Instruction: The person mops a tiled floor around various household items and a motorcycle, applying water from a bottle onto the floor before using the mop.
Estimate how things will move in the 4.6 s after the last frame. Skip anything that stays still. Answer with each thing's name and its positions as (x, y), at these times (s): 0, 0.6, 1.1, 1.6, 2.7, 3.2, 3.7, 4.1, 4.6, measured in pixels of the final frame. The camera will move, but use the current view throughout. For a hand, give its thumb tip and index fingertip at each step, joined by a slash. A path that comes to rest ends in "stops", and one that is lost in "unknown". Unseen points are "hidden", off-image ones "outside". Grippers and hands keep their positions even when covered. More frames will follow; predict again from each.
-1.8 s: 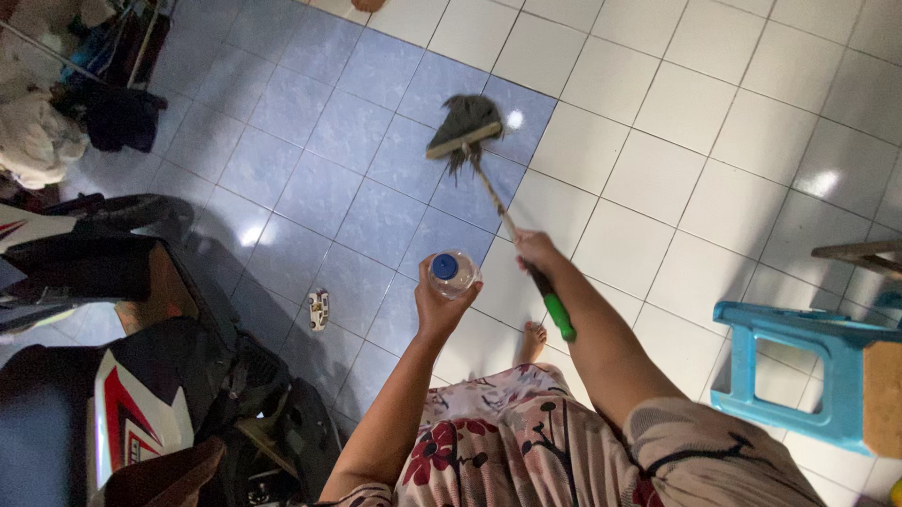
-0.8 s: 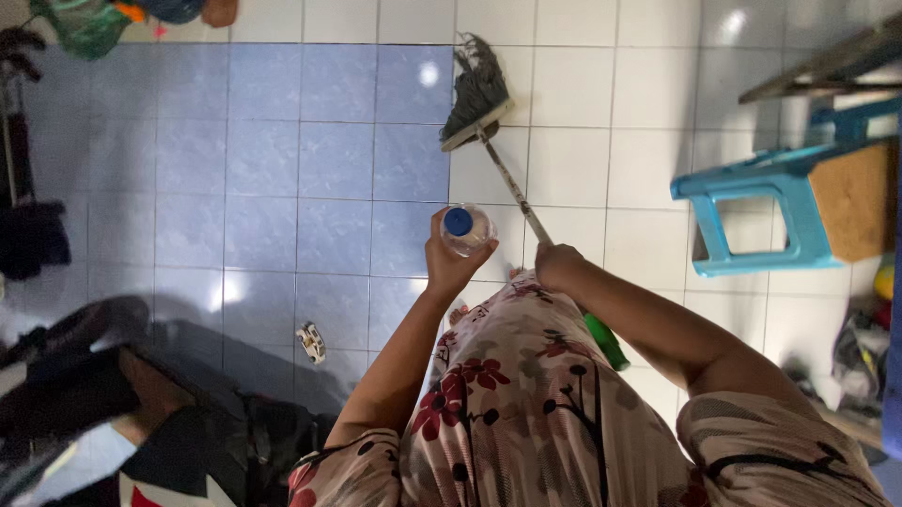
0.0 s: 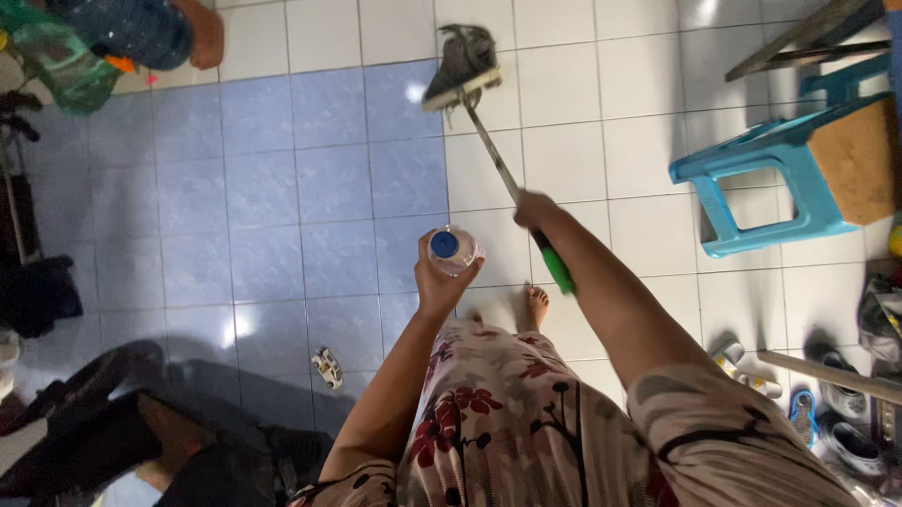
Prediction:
string mop with green grip: (502, 169) (538, 223) (531, 145) (584, 247) (592, 100) (646, 181) (606, 138) (585, 152) (581, 167)
clear plastic bottle with blue cap: (451, 249) (492, 245) (479, 245) (506, 241) (548, 150) (582, 138) (536, 147) (509, 158) (503, 164)
left hand: (480, 259)/(441, 231) (519, 262)/(486, 226) (508, 258)/(473, 226) (533, 260)/(501, 219) (575, 166)/(536, 139) (605, 155)/(570, 125) (553, 163)/(527, 134) (522, 169)/(501, 151) (513, 172)/(495, 158)
right hand: (521, 214)/(523, 200) (556, 279)/(561, 262) (544, 190)/(539, 175) (605, 323)/(605, 298) (607, 149)/(598, 129) (677, 254)/(667, 224) (608, 206)/(621, 174) (584, 234)/(586, 218) (581, 260)/(583, 247)

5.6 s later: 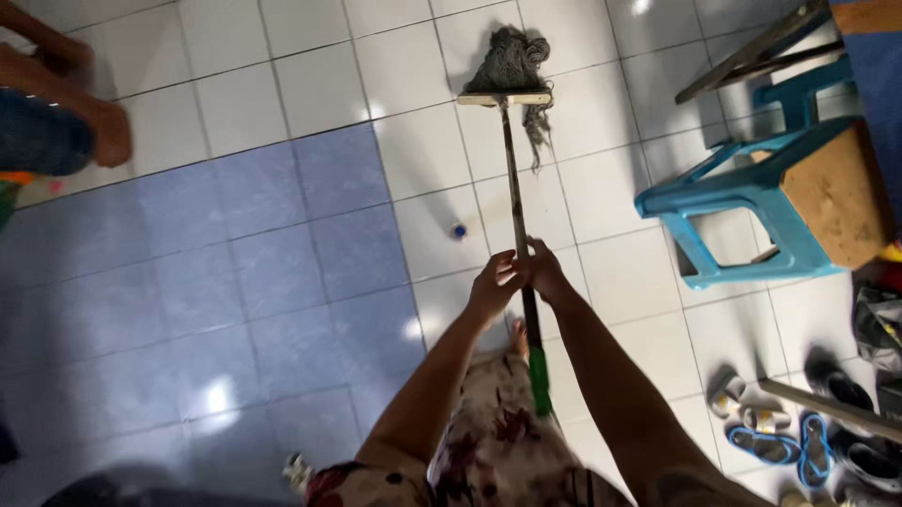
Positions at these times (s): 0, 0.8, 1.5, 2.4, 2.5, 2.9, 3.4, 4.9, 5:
string mop with green grip: (519, 218) (517, 159) (448, 160) (416, 232) (421, 200) (519, 124) (511, 214) (594, 201) (610, 195)
left hand: (526, 276)/(514, 251) (532, 232)/(529, 224) (448, 251)/(445, 233) (357, 357)/(370, 370) (360, 318)/(376, 319) (515, 208)/(518, 215) (452, 292)/(450, 302) (570, 266)/(567, 276) (590, 260)/(584, 272)
right hand: (517, 265)/(525, 239) (512, 197)/(515, 186) (478, 196)/(446, 185) (413, 274)/(409, 265) (414, 245)/(411, 240) (510, 168)/(506, 158) (474, 249)/(471, 228) (521, 246)/(527, 234) (544, 236)/(546, 221)

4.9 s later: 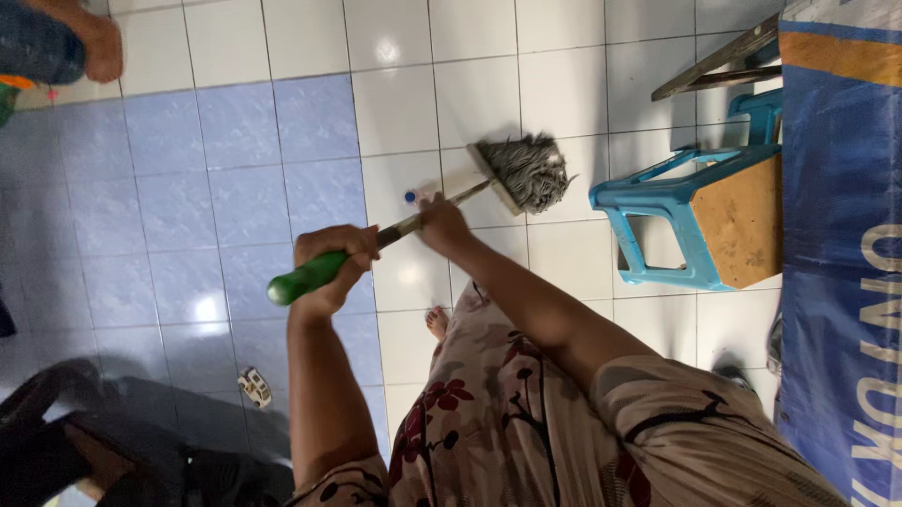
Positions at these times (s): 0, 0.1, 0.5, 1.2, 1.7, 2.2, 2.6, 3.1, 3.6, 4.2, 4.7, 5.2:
string mop with green grip: (458, 199) (479, 195) (536, 187) (422, 260) (515, 286) (482, 315) (539, 344) (553, 381) (662, 415) (659, 418) (609, 410) (555, 414)
left hand: (366, 256)/(362, 264) (396, 253)/(391, 261) (465, 259)/(460, 261) (304, 301)/(292, 308) (426, 336)/(418, 340) (391, 334)/(371, 338) (446, 375)/(438, 377) (489, 434)/(477, 427) (599, 469)/(591, 467) (623, 501)/(618, 502) (553, 484)/(543, 487) (487, 488)/(483, 491)
right hand: (420, 224)/(429, 213) (447, 218)/(453, 204) (503, 209)/(511, 202) (396, 253)/(404, 247) (487, 276)/(496, 266) (450, 282)/(457, 280) (500, 313)/(510, 308) (511, 338)/(518, 334) (603, 380)/(612, 371) (591, 373)/(599, 364) (558, 371)/(563, 364) (518, 372)/(530, 365)

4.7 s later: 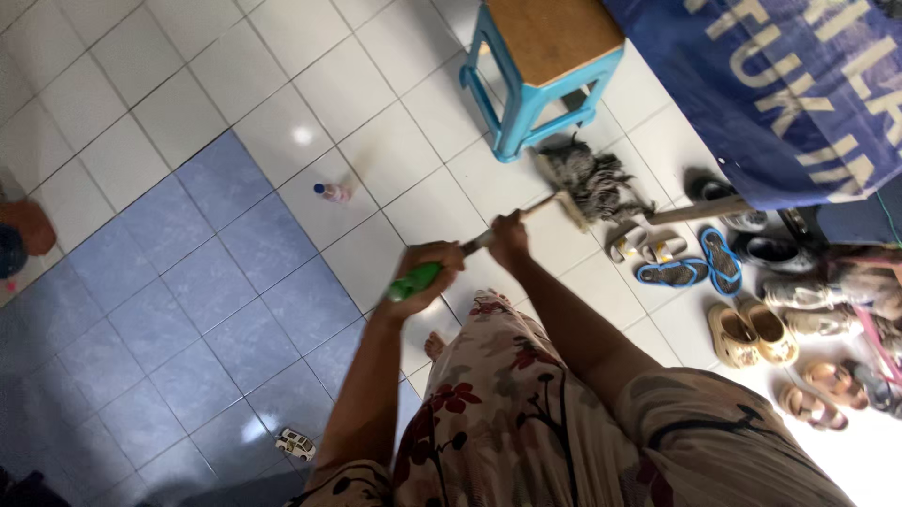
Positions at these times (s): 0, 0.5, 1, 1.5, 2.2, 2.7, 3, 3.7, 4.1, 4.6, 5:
string mop with green grip: (519, 215) (477, 248) (350, 286) (326, 212) (330, 293) (313, 413) (309, 422) outside (269, 434) outside outside
left hand: (454, 270)/(444, 275) (408, 314)/(405, 317) (270, 380)/(268, 384) (308, 302)/(302, 306) (303, 398)/(309, 400) outside outside outside (302, 491)/(305, 493) outside outside
right hand: (492, 234)/(493, 225) (459, 255)/(466, 244) (361, 286)/(360, 282) (346, 232)/(348, 230) (365, 305)/(365, 295) (350, 399)/(351, 396) (358, 397)/(355, 397) (375, 456)/(369, 458) (312, 401)/(304, 393) (343, 493)/(342, 491) (345, 497)/(342, 498)

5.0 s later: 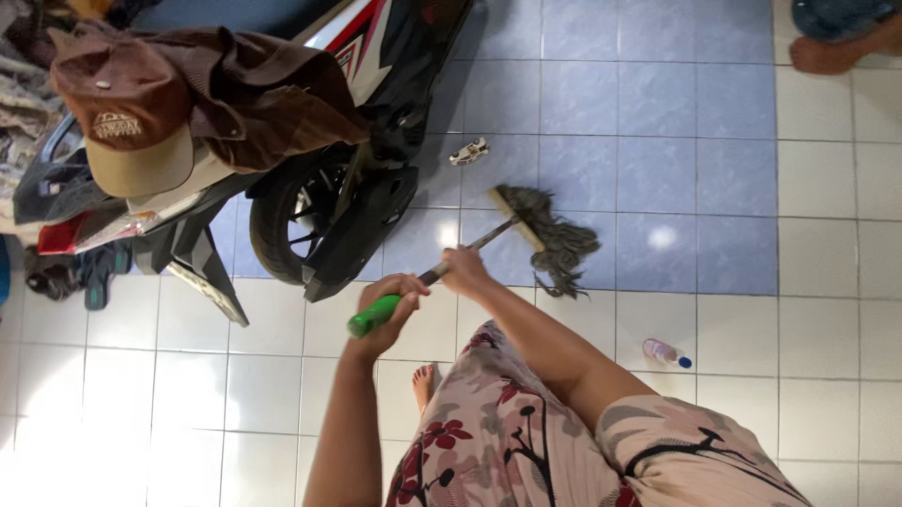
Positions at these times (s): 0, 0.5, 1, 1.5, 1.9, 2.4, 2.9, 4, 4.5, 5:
string mop with green grip: (476, 245) (541, 222) (395, 316) (387, 327) (375, 326) (267, 445) (385, 407) (395, 450) (431, 458) (518, 492)
left hand: (417, 294)/(409, 308) (515, 291)/(511, 292) (332, 411)/(335, 416) (346, 421)/(348, 424) (327, 431)/(331, 431) outside outside outside outside outside
right hand: (446, 273)/(446, 268) (521, 248)/(526, 245) (379, 333)/(389, 332) (390, 335)/(399, 334) (380, 336)/(389, 333) (262, 446)/(277, 444) (371, 398)/(382, 398) (358, 421)/(375, 422) (395, 423)/(398, 424) (483, 444)/(490, 443)

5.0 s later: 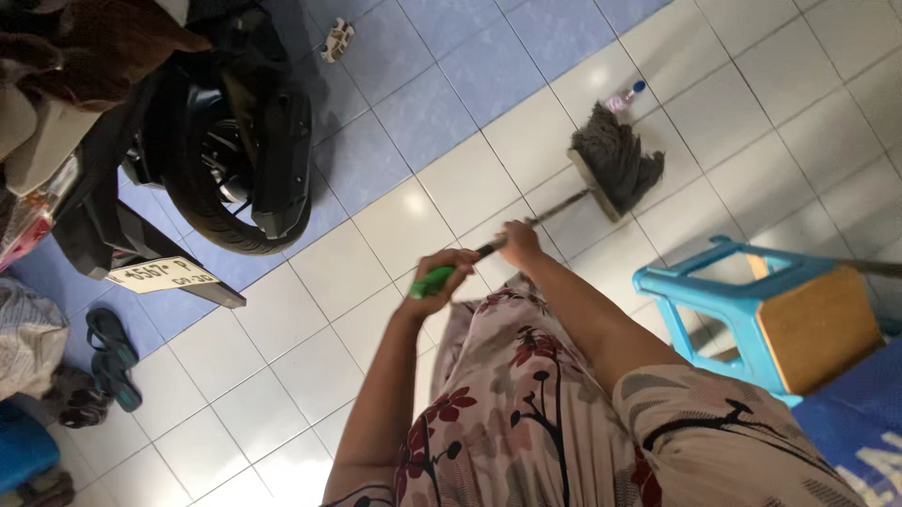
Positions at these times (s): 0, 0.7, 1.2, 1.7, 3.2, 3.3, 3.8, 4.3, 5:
string mop with green grip: (530, 225) (472, 264) (617, 273) (490, 274) (550, 384) (537, 378) (592, 403) (666, 481) (481, 329)
left hand: (471, 267)/(471, 271) (385, 292)/(385, 301) (570, 327)/(569, 327) (417, 310)/(420, 313) (494, 413)/(500, 416) (488, 425)/(488, 424) (550, 400)/(549, 410) (602, 495)/(625, 495) (402, 341)/(403, 343)
right hand: (494, 237)/(500, 233) (430, 271)/(431, 267) (566, 278)/(571, 280) (444, 262)/(453, 266) (501, 334)/(503, 342) (486, 329)/(486, 333) (542, 357)/(540, 359) (613, 435)/(623, 443) (438, 287)/(442, 297)

